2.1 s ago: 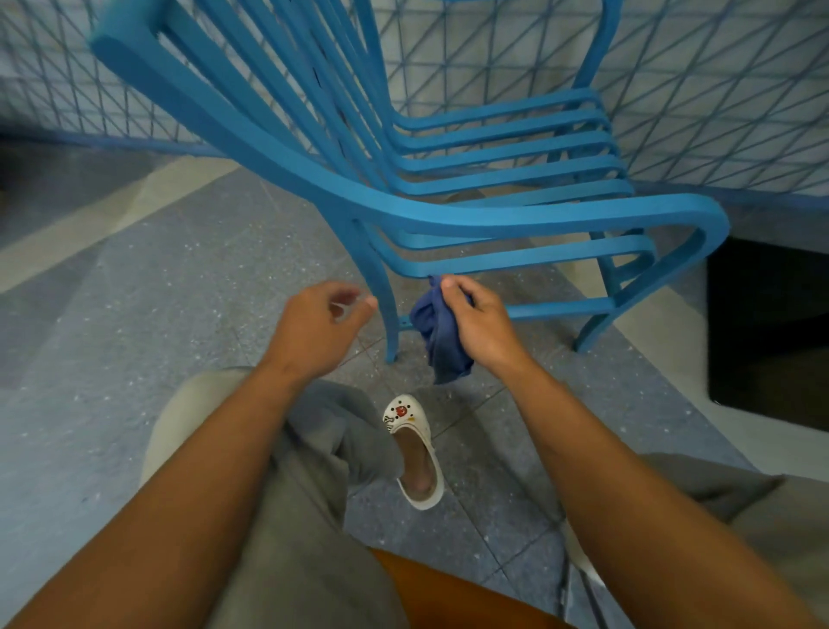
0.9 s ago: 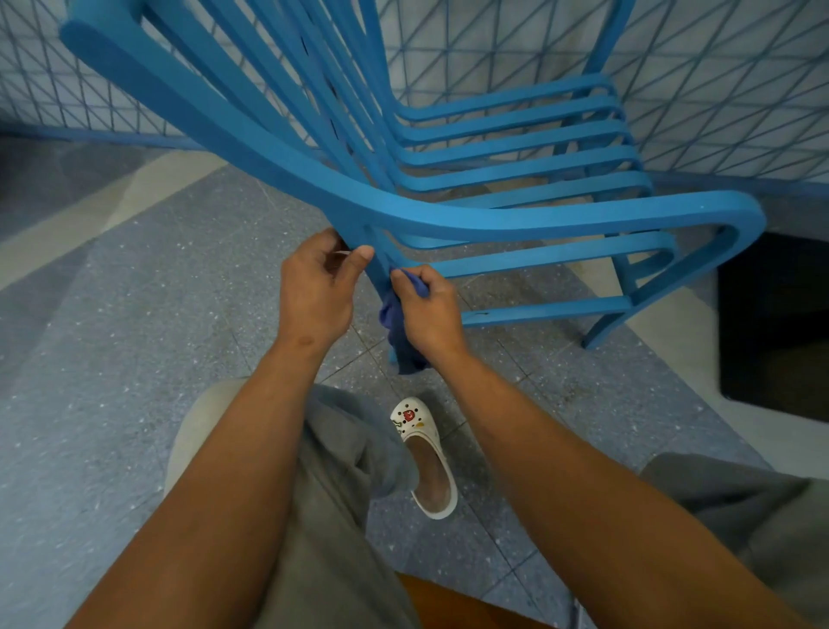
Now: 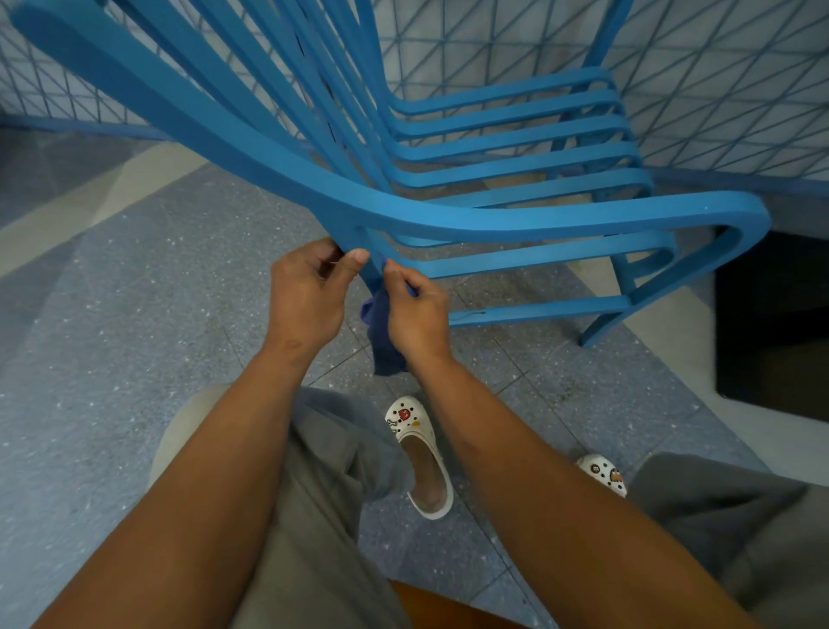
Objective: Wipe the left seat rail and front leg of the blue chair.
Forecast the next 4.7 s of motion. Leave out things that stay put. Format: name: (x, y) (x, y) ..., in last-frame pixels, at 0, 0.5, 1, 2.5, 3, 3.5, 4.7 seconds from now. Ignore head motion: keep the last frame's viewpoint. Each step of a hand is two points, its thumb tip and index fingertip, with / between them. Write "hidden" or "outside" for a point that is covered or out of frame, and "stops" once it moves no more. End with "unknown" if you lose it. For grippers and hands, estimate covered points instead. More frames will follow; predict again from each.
dark blue cloth: (383, 332) (388, 334) (380, 338) (380, 343) (455, 371) (391, 358) (387, 366)
left hand: (360, 247)/(364, 250) (367, 261)/(370, 258) (370, 267)/(372, 264) (383, 276)/(373, 288) (394, 285)/(377, 294) (393, 288)/(374, 304) (395, 289)/(378, 307)
right hand: (391, 264)/(378, 269) (391, 274)/(378, 280) (390, 287)/(377, 278) (395, 306)/(397, 285) (458, 338)/(447, 339) (401, 322)/(396, 315) (400, 326)/(399, 312)

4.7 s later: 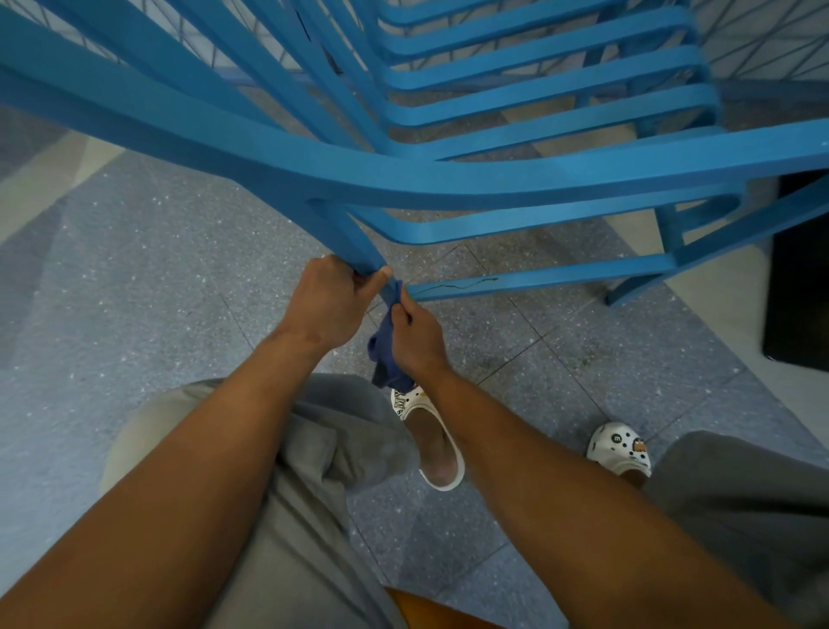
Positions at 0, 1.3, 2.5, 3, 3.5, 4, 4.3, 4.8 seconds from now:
dark blue cloth: (386, 345) (500, 287) (485, 283) (489, 283) (454, 288) (435, 288) (450, 291) (433, 292)
left hand: (385, 263)/(368, 283) (411, 283)/(390, 331) (452, 343)/(436, 293) (449, 346)/(434, 296) (441, 321)/(426, 295) (424, 313)/(412, 307) (397, 304)/(371, 301) (382, 286)/(379, 285)
right hand: (398, 301)/(397, 282) (498, 291)/(498, 279) (486, 290)/(490, 283) (494, 293)/(491, 274) (465, 295)/(460, 285) (439, 291)/(440, 283) (460, 306)/(451, 278) (449, 303)/(438, 279)

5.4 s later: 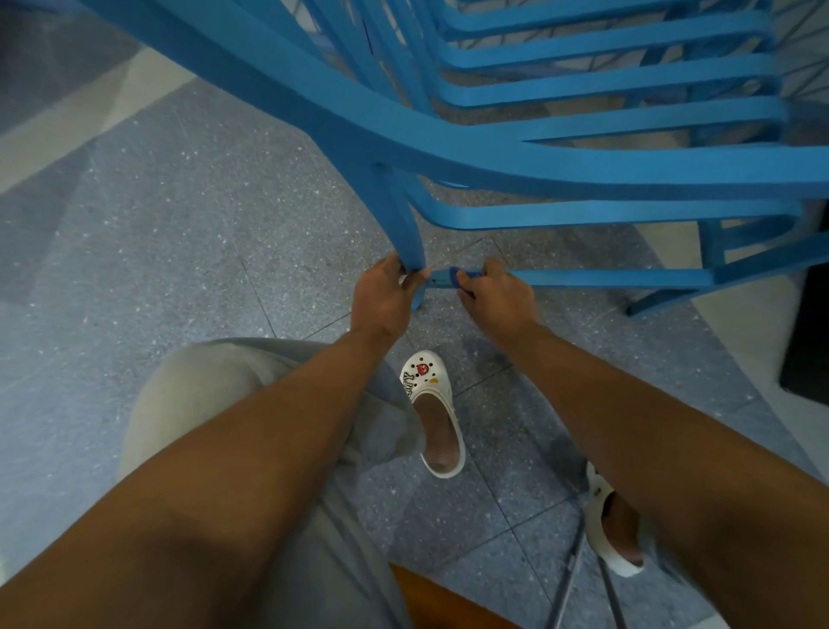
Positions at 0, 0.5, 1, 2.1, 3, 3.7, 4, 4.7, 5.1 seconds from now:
dark blue cloth: (457, 278) (444, 276) (455, 288) (542, 287) (596, 324) (658, 326) (669, 326) outside (818, 235)
left hand: (423, 265)/(413, 262) (420, 266)/(411, 263) (421, 266)/(410, 264) (424, 266)/(410, 295) (557, 326)/(552, 282) (595, 329)/(589, 289) (597, 328)/(592, 286) (828, 269)/outside (745, 185)/(762, 134)
right hand: (462, 286)/(463, 270) (453, 279)/(451, 266) (453, 268)/(449, 266) (548, 292)/(544, 264) (618, 282)/(622, 274) (674, 294)/(693, 270) (681, 296)/(707, 262) outside (827, 176)/outside

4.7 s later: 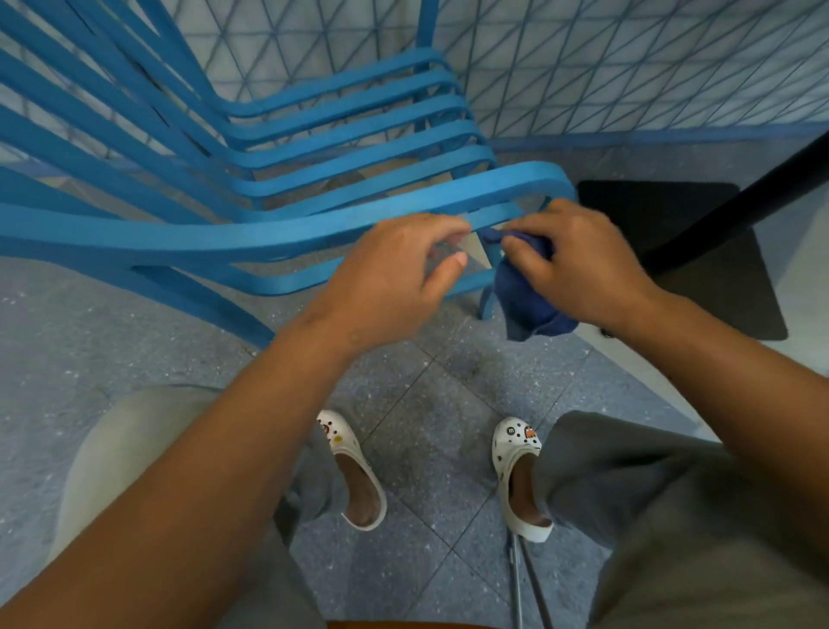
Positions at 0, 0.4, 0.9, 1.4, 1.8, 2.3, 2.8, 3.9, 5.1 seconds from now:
dark blue cloth: (526, 293) (465, 233) (591, 237) (480, 208) (496, 199) (479, 222) (537, 208) (393, 307) (445, 291)
blue slatted chair: (291, 169) (291, 169) (291, 169) (291, 169) (291, 169) (291, 169) (296, 147) (249, 170) (249, 167)
left hand: (463, 253)/(469, 225) (405, 215)/(405, 183) (380, 228)/(381, 193) (296, 251)/(296, 210) (303, 246)/(297, 183) (316, 237)/(311, 186) (452, 180)/(429, 191) (271, 213)/(253, 262) (346, 245)/(323, 274)
right hand: (507, 239)/(497, 228) (443, 200)/(447, 178) (590, 187)/(594, 173) (481, 204)/(474, 166) (490, 194)/(488, 151) (474, 198)/(473, 163) (529, 180)/(518, 162) (343, 284)/(386, 266) (429, 248)/(431, 254)

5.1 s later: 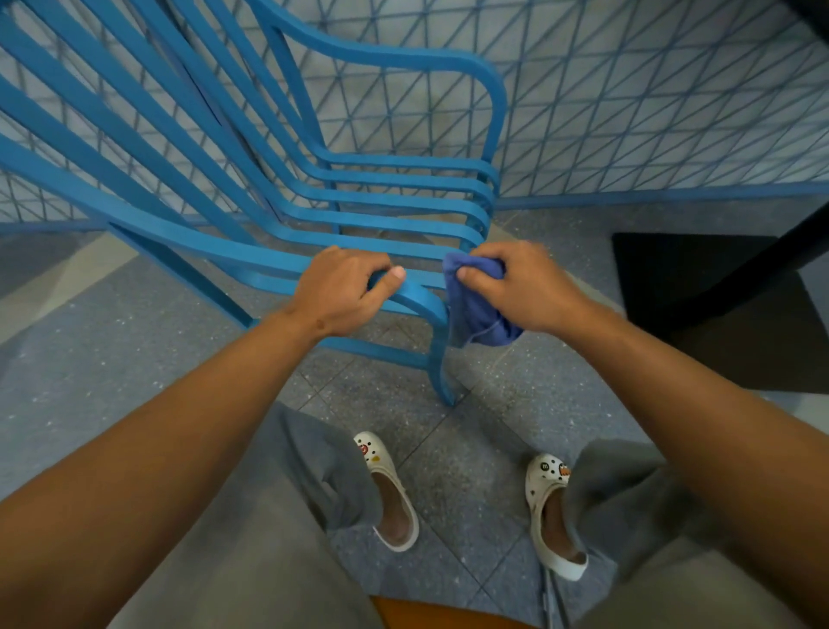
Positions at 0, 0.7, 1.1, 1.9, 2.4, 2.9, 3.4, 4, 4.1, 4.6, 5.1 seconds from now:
dark blue cloth: (475, 303) (544, 309) (513, 333) (451, 349) (497, 334) (448, 357) (509, 350) (442, 382) (448, 381) (455, 383) (493, 391)
left hand: (400, 264)/(381, 288) (439, 297)/(423, 297) (444, 296)/(421, 300) (455, 297)/(421, 299) (461, 300)/(420, 305) (464, 304)/(428, 307) (457, 356)/(449, 359) (441, 346)/(429, 343) (443, 348)/(431, 343) (437, 350)/(430, 347) (440, 357)/(426, 352)
right hand: (463, 268)/(465, 275) (529, 277)/(526, 282) (506, 286)/(526, 313) (459, 315)/(455, 320) (497, 301)/(499, 296) (456, 328)/(452, 335) (519, 324)/(508, 313) (449, 352)/(446, 350) (450, 353)/(447, 353) (450, 358)/(451, 358) (487, 361)/(489, 357)

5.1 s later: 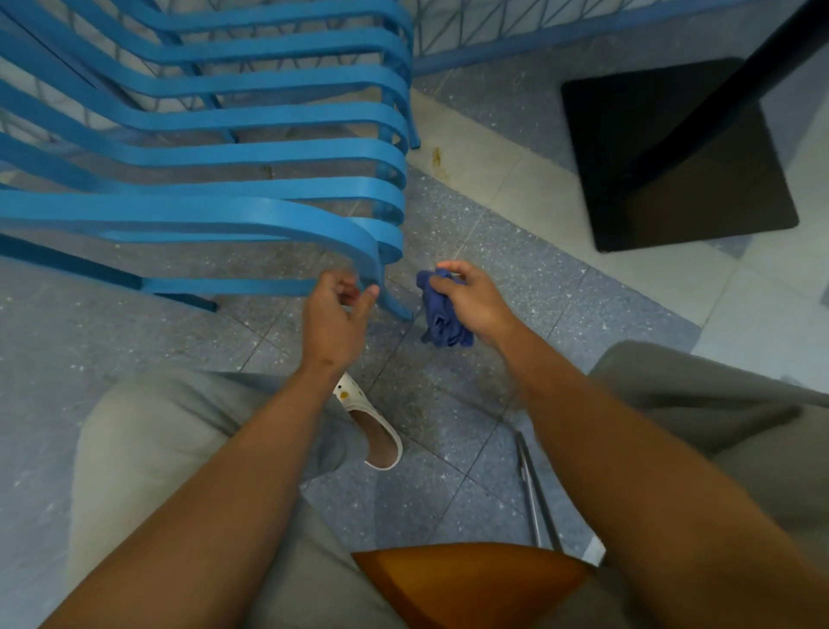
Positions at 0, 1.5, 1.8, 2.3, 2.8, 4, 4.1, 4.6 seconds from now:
dark blue cloth: (443, 311) (403, 307) (434, 332) (387, 324) (394, 324) (411, 329) (399, 325) (391, 324)
left hand: (373, 287)/(356, 285) (380, 290)/(368, 302) (377, 296)/(366, 301) (381, 293)/(375, 300) (384, 290)/(377, 315) (386, 295)/(383, 318) (386, 298)/(382, 320) (387, 295)/(370, 303)
right hand: (431, 279)/(433, 273) (407, 280)/(404, 281) (436, 313)/(428, 318) (397, 301)/(390, 303) (393, 299)/(392, 301) (412, 306)/(409, 318) (400, 303)/(397, 315) (392, 310)/(390, 309)

